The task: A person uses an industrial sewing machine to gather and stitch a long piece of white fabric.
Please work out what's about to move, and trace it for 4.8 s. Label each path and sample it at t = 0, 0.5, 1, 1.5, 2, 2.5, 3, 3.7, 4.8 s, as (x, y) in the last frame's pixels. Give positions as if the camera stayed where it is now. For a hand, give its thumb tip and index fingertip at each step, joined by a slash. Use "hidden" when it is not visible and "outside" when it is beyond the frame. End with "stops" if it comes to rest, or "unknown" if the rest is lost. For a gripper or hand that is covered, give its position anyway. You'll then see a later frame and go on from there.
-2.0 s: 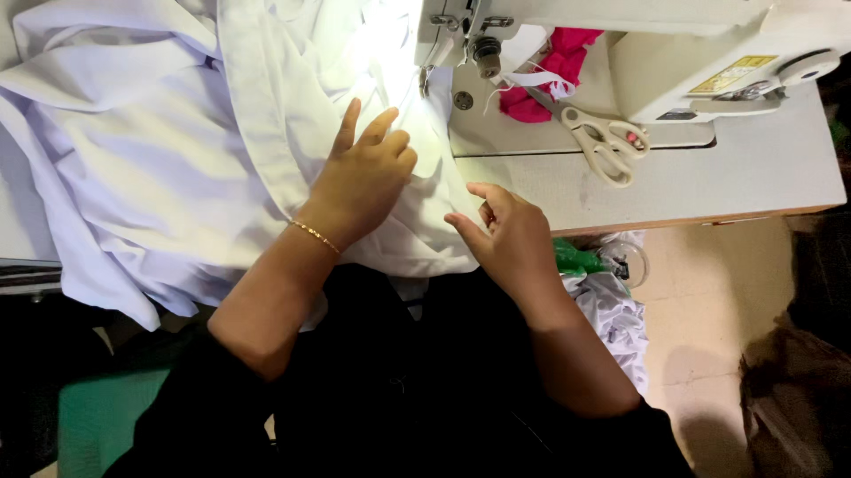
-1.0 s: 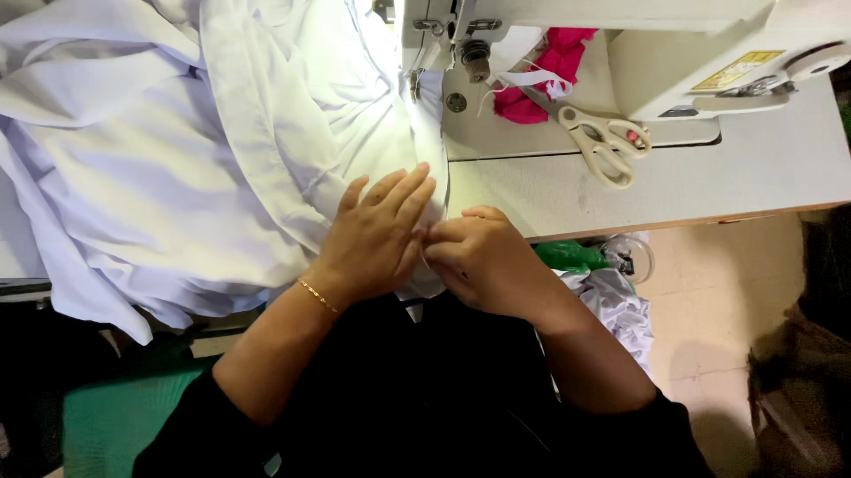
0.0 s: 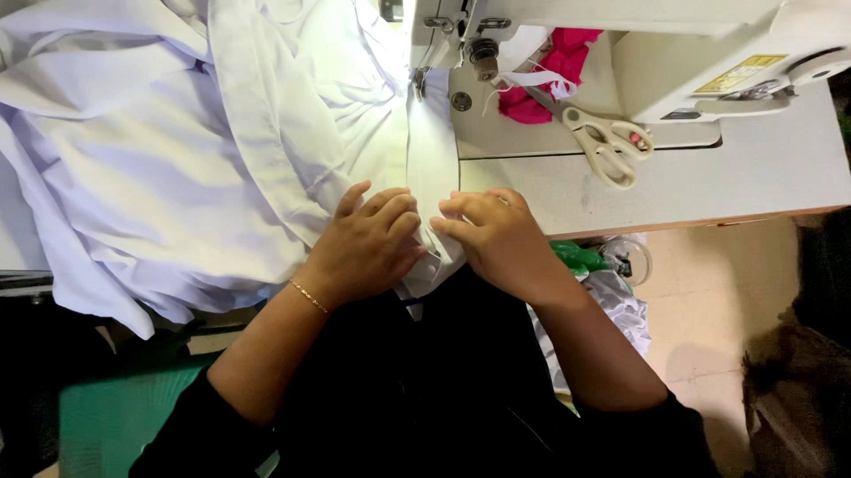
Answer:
large white fabric garment: (242, 153) (243, 153) (243, 155) (241, 151) (236, 141) (233, 137) (232, 131) (245, 144) (241, 144)
left hand: (422, 249)/(413, 226) (435, 258)/(431, 220) (429, 261)/(438, 214) (429, 246)/(442, 202) (418, 196)/(435, 154) (413, 150)/(423, 117) (395, 183)/(395, 159) (413, 225)/(413, 199) (448, 195)/(442, 190)
right hand: (457, 227)/(440, 230) (452, 257)/(439, 255) (447, 271)/(436, 235) (435, 273)/(439, 220) (426, 224)/(431, 174) (418, 182)/(425, 134) (413, 202)/(422, 165) (456, 248)/(497, 273) (478, 192)/(491, 176)

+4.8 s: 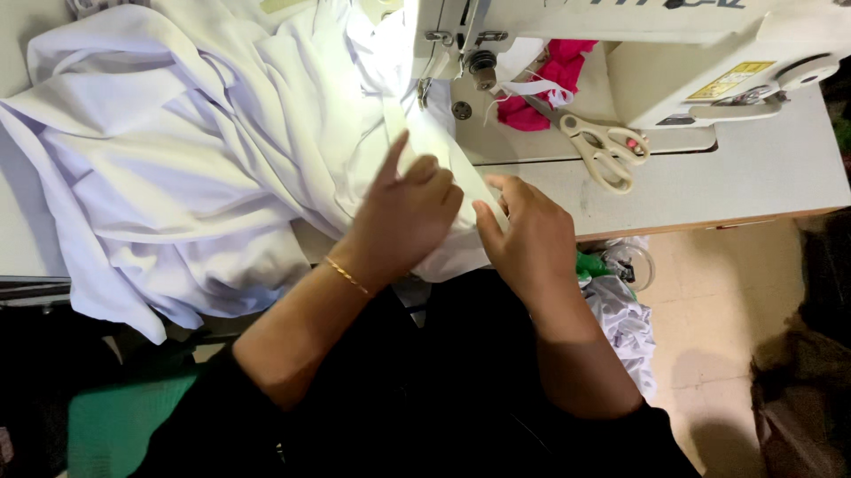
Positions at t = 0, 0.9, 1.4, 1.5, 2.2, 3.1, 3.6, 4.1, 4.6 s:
left hand: (449, 204)/(443, 199) (453, 252)/(448, 235) (429, 233)/(423, 201) (425, 236)/(429, 186) (422, 234)/(433, 219) (422, 240)/(436, 225) (417, 235)/(439, 209) (412, 199)/(433, 167) (406, 160)/(422, 136)
right hand: (478, 201)/(491, 185) (446, 227)/(449, 233) (445, 259)/(432, 243) (453, 260)/(437, 240) (432, 275)/(430, 226) (433, 294)/(440, 229) (430, 287)/(436, 229) (424, 238)/(434, 186) (423, 190)/(429, 147)

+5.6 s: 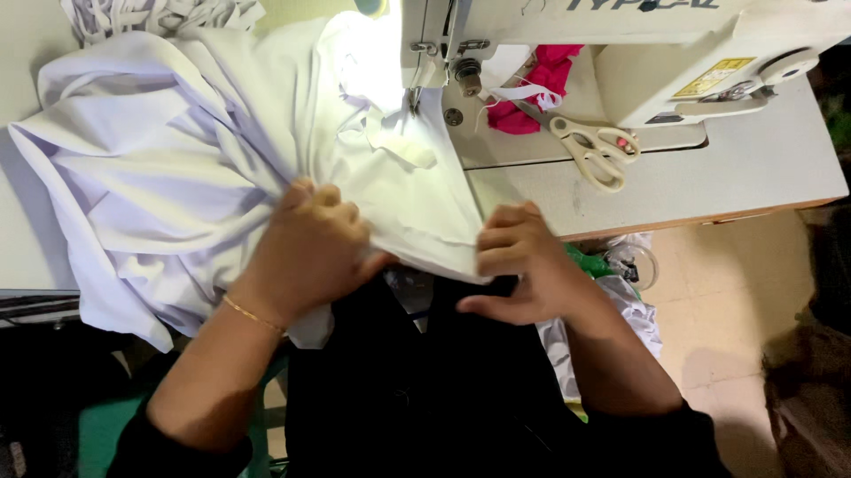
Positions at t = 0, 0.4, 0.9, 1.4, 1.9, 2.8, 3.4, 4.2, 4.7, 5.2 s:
large white fabric garment: (253, 173) (251, 181) (248, 183) stops
left hand: (386, 262)/(356, 241) (392, 224)/(392, 205) (335, 194)/(303, 206) (409, 231)/(405, 216) (457, 246)/(453, 243) (411, 231)/(423, 203) (414, 272)/(393, 251) (421, 229)/(403, 217) (422, 241)/(435, 210) (418, 258)/(417, 245)
right hand: (454, 295)/(492, 283) (463, 221)/(490, 208) (479, 250)/(465, 208) (465, 232)/(460, 219) (471, 226)/(464, 208) (424, 238)/(431, 246) (423, 234)/(430, 236) (425, 252)/(427, 251) (468, 202)/(452, 193) (442, 269)/(432, 272)

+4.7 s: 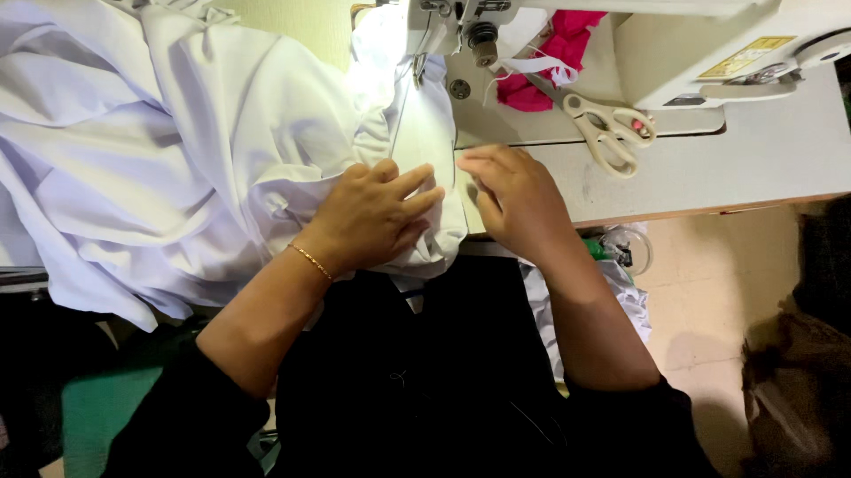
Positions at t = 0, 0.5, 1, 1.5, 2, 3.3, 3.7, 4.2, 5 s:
left hand: (426, 224)/(440, 191) (422, 242)/(420, 228) (412, 238)/(413, 202) (418, 247)/(438, 209) (420, 227)/(437, 188) (398, 156)/(389, 116) (354, 132)/(351, 143) (362, 180)/(381, 127) (324, 183)/(334, 169)
right hand: (477, 184)/(460, 173) (446, 255)/(435, 257) (455, 223)/(428, 217) (462, 244)/(436, 227) (439, 256)/(431, 209) (427, 150)/(427, 103) (415, 239)/(413, 210) (438, 178)/(425, 148) (395, 207)/(395, 172)

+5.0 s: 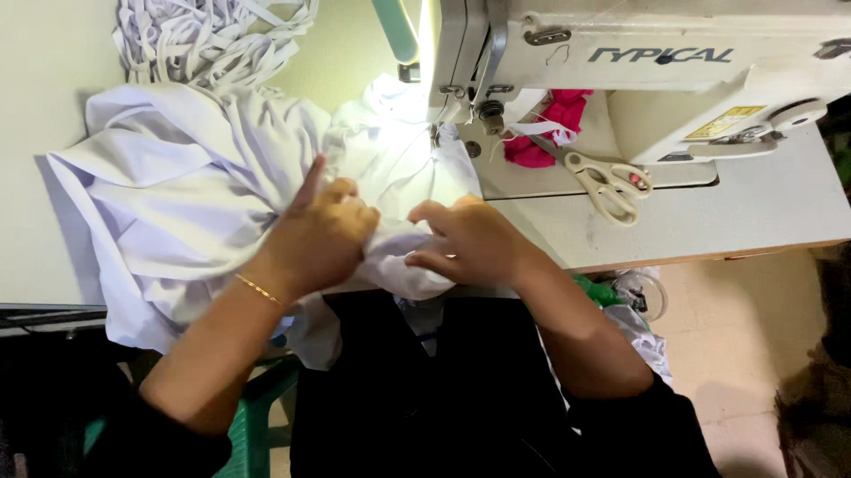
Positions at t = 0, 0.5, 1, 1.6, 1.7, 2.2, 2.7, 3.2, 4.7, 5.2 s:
large white fabric garment: (269, 210) (267, 203) (261, 206) (249, 217) (247, 200) (260, 205) stops
left hand: (351, 232)/(360, 220) (324, 181)/(341, 189) (279, 140)/(279, 145) (146, 139)/(150, 133) (87, 85)/(84, 96) (443, 240)/(455, 206) (420, 252)/(413, 247) (473, 289)/(467, 285) (432, 264)/(445, 225) (430, 277)/(434, 266)
right hand: (415, 254)/(415, 223) (396, 239)/(411, 212) (500, 205)/(490, 195) (467, 343)/(490, 340) (479, 371)/(518, 371) (453, 272)/(465, 252) (480, 248)/(487, 224) (469, 272)/(486, 269) (471, 227)/(467, 194) (457, 266)/(465, 259)

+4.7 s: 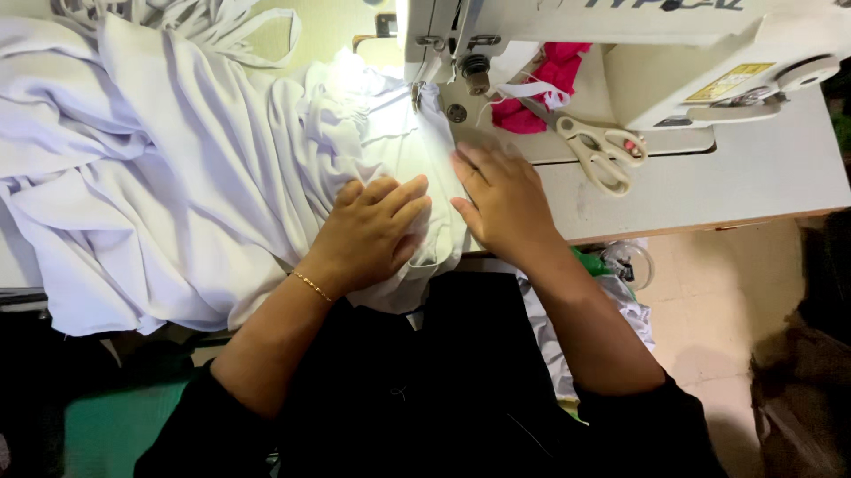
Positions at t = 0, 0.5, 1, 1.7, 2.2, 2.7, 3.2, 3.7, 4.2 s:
large white fabric garment: (229, 178) (227, 179) (225, 181) (226, 179) (223, 178) (224, 175) (223, 176) (220, 169) (219, 164)
left hand: (413, 239)/(427, 197) (412, 252)/(416, 241) (413, 261)/(413, 252) (395, 260)/(439, 210) (398, 253)/(438, 208) (393, 234)/(432, 198) (395, 230)/(436, 192) (389, 187)/(426, 149) (392, 185)/(381, 166)
right hand: (455, 199)/(450, 164) (440, 240)/(448, 233) (433, 240)/(439, 239) (445, 255)/(436, 228) (438, 270)/(436, 219) (427, 261)/(431, 208) (431, 264)/(437, 204) (424, 216)/(428, 165) (422, 200)/(426, 148)

